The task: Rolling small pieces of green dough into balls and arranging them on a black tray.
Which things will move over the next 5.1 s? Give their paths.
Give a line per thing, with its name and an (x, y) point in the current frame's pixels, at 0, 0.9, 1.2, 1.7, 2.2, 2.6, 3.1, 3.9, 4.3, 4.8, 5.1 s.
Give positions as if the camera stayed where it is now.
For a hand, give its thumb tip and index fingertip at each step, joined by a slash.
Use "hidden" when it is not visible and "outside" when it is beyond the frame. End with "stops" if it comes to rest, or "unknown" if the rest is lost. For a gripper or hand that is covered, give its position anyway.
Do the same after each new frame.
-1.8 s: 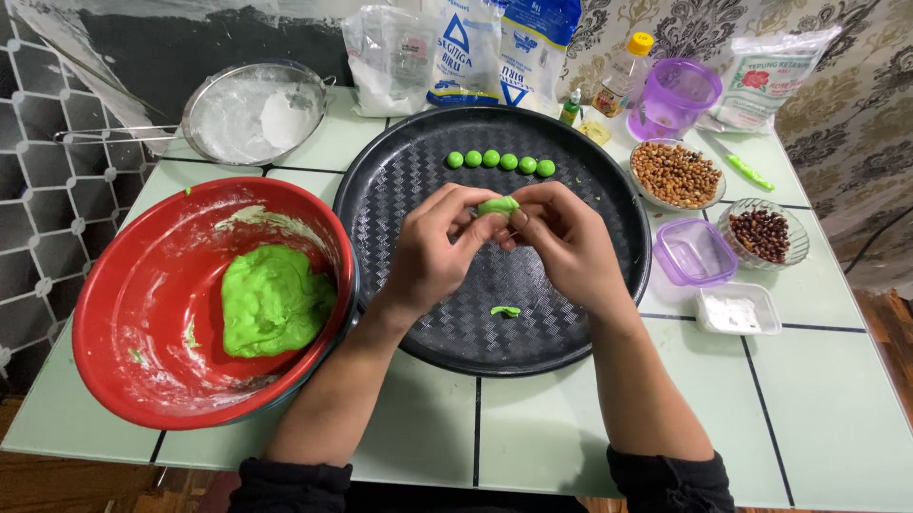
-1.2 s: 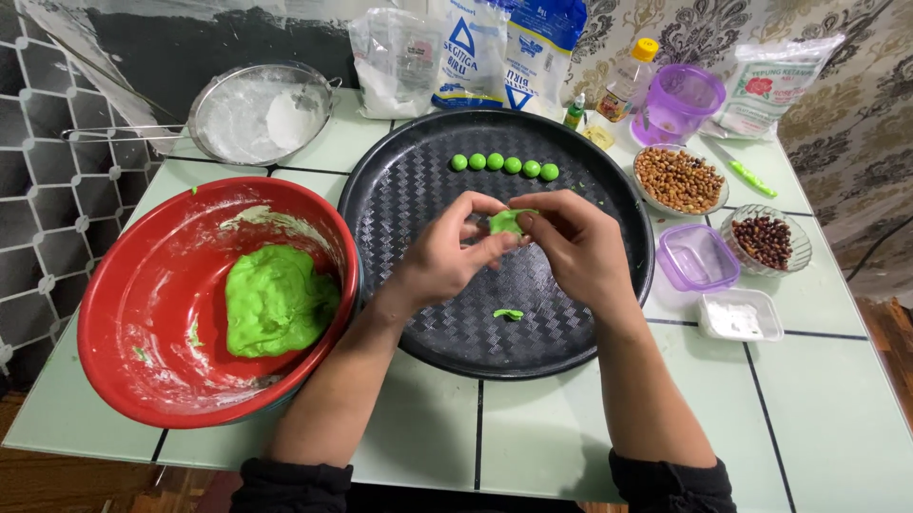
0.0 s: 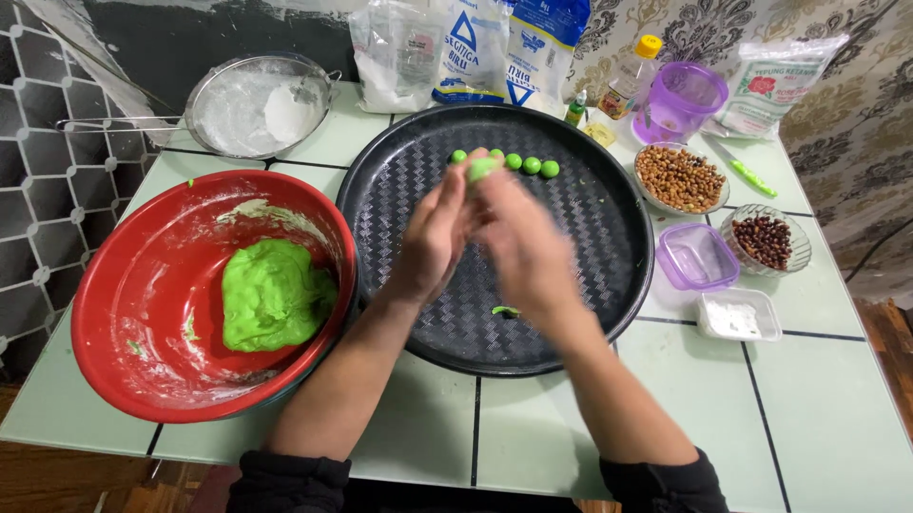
left hand: (454, 170)/(491, 152) (455, 174)/(537, 157) (425, 156)/(495, 131) (516, 206)/(556, 160) (423, 160)/(513, 138) (470, 207)/(538, 200) (470, 189)/(519, 195) (427, 171)/(512, 162) (480, 233)/(479, 195) (423, 195)/(517, 181) (424, 208)/(511, 190)
right hand: (481, 218)/(483, 171) (496, 228)/(497, 149) (452, 242)/(449, 169) (436, 271)/(445, 179) (442, 310)/(430, 251) (501, 230)/(489, 186) (477, 235)/(472, 181) (473, 255)/(492, 213) (423, 313)/(414, 253) (424, 328)/(421, 268) (496, 275)/(523, 235)

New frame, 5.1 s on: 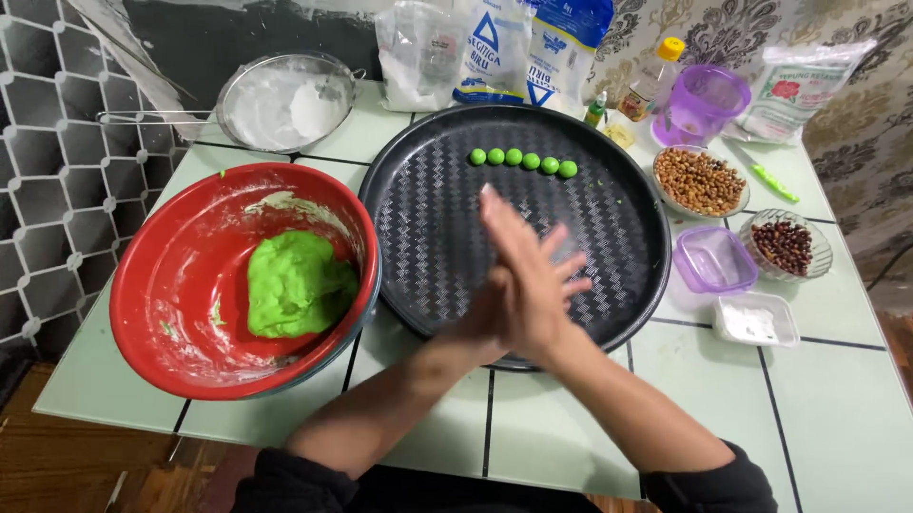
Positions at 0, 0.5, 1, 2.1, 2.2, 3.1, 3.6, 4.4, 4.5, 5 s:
left hand: (446, 195)/(531, 180) (463, 198)/(550, 189) (444, 190)/(536, 177) (441, 182)/(538, 172) (443, 187)/(548, 184) (464, 198)/(538, 194) (427, 177)/(508, 154) (425, 208)/(489, 177) (410, 202)/(473, 166) (417, 203)/(487, 167)
right hand: (514, 263)/(542, 224) (470, 304)/(447, 252) (483, 295)/(463, 244) (443, 295)/(428, 244) (487, 246)/(461, 202) (458, 273)/(452, 212) (431, 294)/(423, 244) (499, 262)/(484, 208) (530, 244)/(517, 205) (485, 297)/(483, 263)

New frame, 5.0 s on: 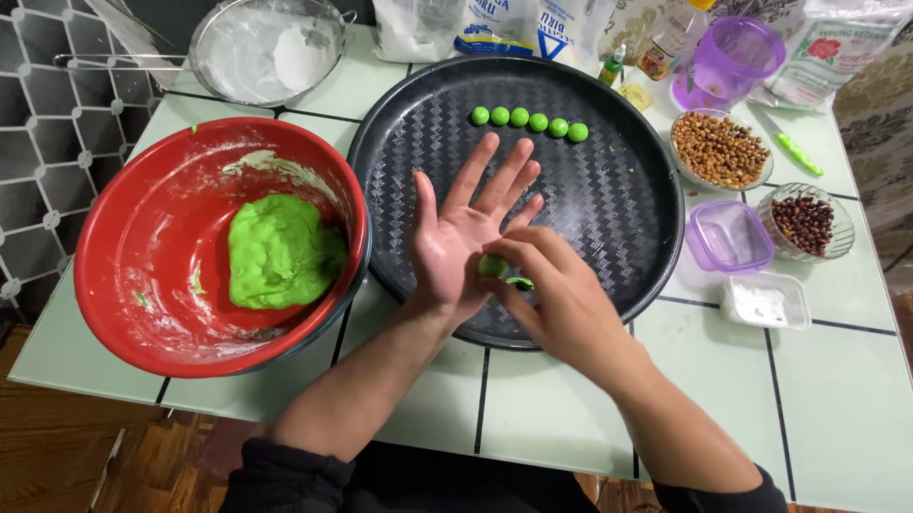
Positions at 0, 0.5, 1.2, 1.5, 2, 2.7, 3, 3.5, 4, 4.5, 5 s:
small piece of green dough: (492, 266) (473, 256) (479, 254) (474, 253) (478, 246) (490, 233) (512, 215) (503, 186) (476, 160) (481, 168) (479, 184)
left hand: (413, 175)/(493, 135) (415, 177)/(500, 147) (431, 182)/(504, 160) (431, 182)/(502, 165) (446, 184)/(512, 169) (456, 170)/(531, 163) (478, 153)/(555, 147) (465, 125)/(530, 119) (441, 96)/(489, 99) (451, 109)/(492, 115) (445, 117)/(505, 103)
right hand: (486, 281)/(484, 244) (510, 278)/(507, 233) (492, 264)/(489, 235) (508, 291)/(500, 255) (490, 289)/(480, 243) (514, 260)/(505, 216) (522, 259)/(519, 209) (627, 197)/(621, 170) (732, 143)/(724, 138) (707, 137)/(715, 130) (690, 109)/(692, 104)

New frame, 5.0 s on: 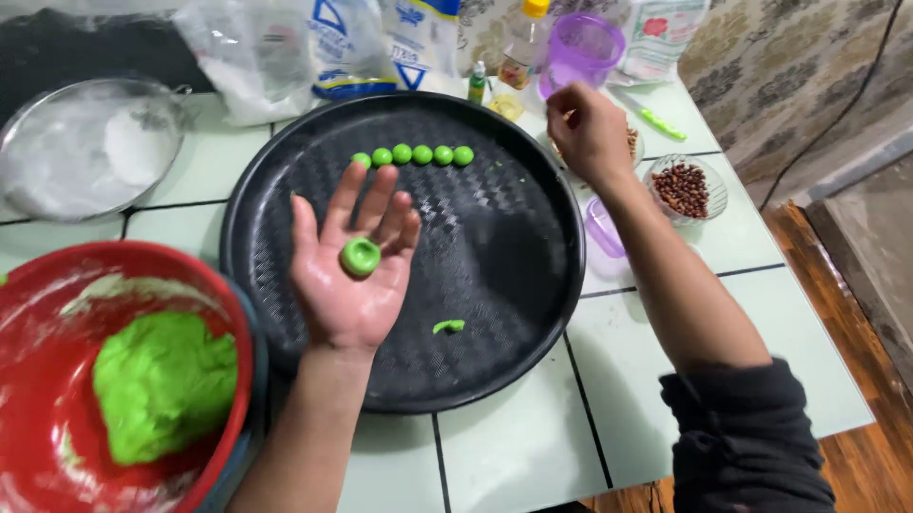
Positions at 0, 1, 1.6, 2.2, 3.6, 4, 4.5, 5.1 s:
small piece of green dough: (359, 256) (361, 265) (338, 271) (351, 278) (341, 263) (341, 265) (342, 264) (356, 278)
left hand: (298, 197)/(361, 166) (288, 203)/(362, 170) (261, 211)/(337, 179) (279, 218)/(363, 183) (236, 217)/(321, 155) (242, 214)/(322, 159) (250, 213)/(330, 165) (287, 212)/(368, 176)
right hand: (555, 115)/(555, 110) (372, 266)/(356, 266) (357, 283)/(339, 272) (360, 283)/(354, 262) (362, 269)/(360, 260) stops

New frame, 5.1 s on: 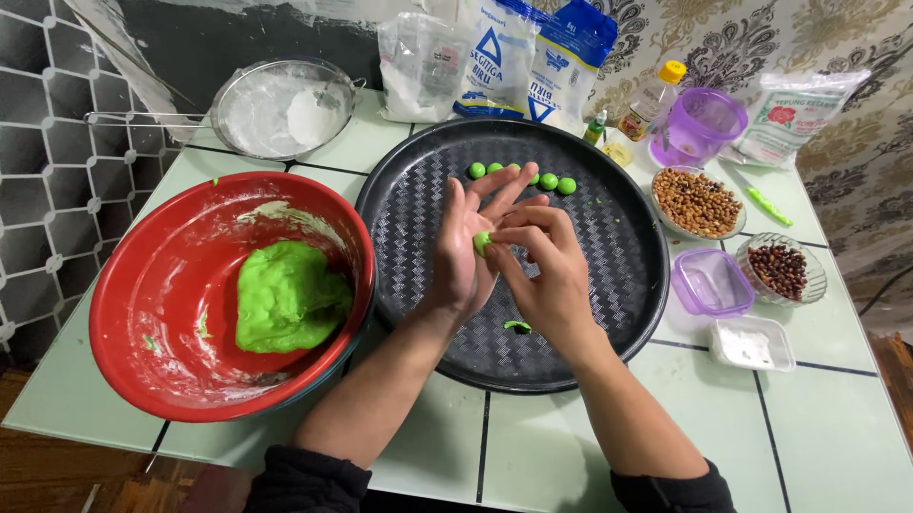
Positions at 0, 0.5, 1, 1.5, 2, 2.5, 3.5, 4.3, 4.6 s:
left hand: (447, 179)/(512, 168) (456, 182)/(519, 178) (458, 185)/(514, 187) (446, 181)/(508, 182) (428, 178)/(495, 170) (411, 173)/(484, 158) (403, 173)/(477, 154) (426, 180)/(499, 174) (437, 182)/(508, 184)
right hand: (490, 240)/(494, 228) (482, 243)/(488, 223) (485, 240)/(488, 227) (482, 241)/(489, 229) (482, 246)/(487, 234) (487, 246)/(491, 233) (490, 248)/(493, 236) (496, 254)/(488, 247) (495, 254)/(489, 247)

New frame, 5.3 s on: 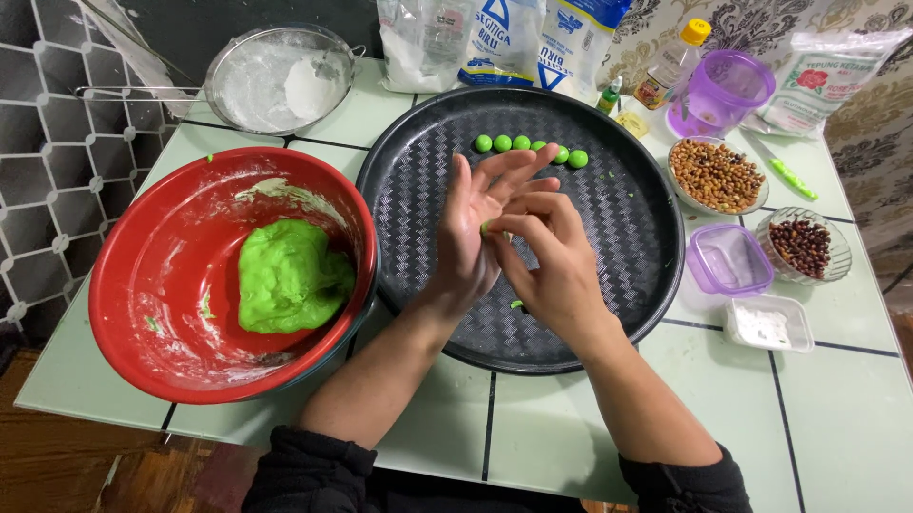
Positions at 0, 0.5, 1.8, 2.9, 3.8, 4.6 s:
small piece of green dough: (486, 228) (458, 214) (465, 213) (481, 220) (506, 241) (504, 233)
left hand: (453, 157)/(526, 153) (389, 145)/(467, 113) (415, 145)/(487, 135) (443, 144)/(518, 130) (466, 148)/(559, 148) (465, 155)/(549, 145)
right hand: (494, 228)/(495, 216) (509, 228)/(499, 220) (493, 236)/(475, 214) (508, 227)/(497, 187) (500, 251)/(499, 210) (500, 257)/(509, 199)

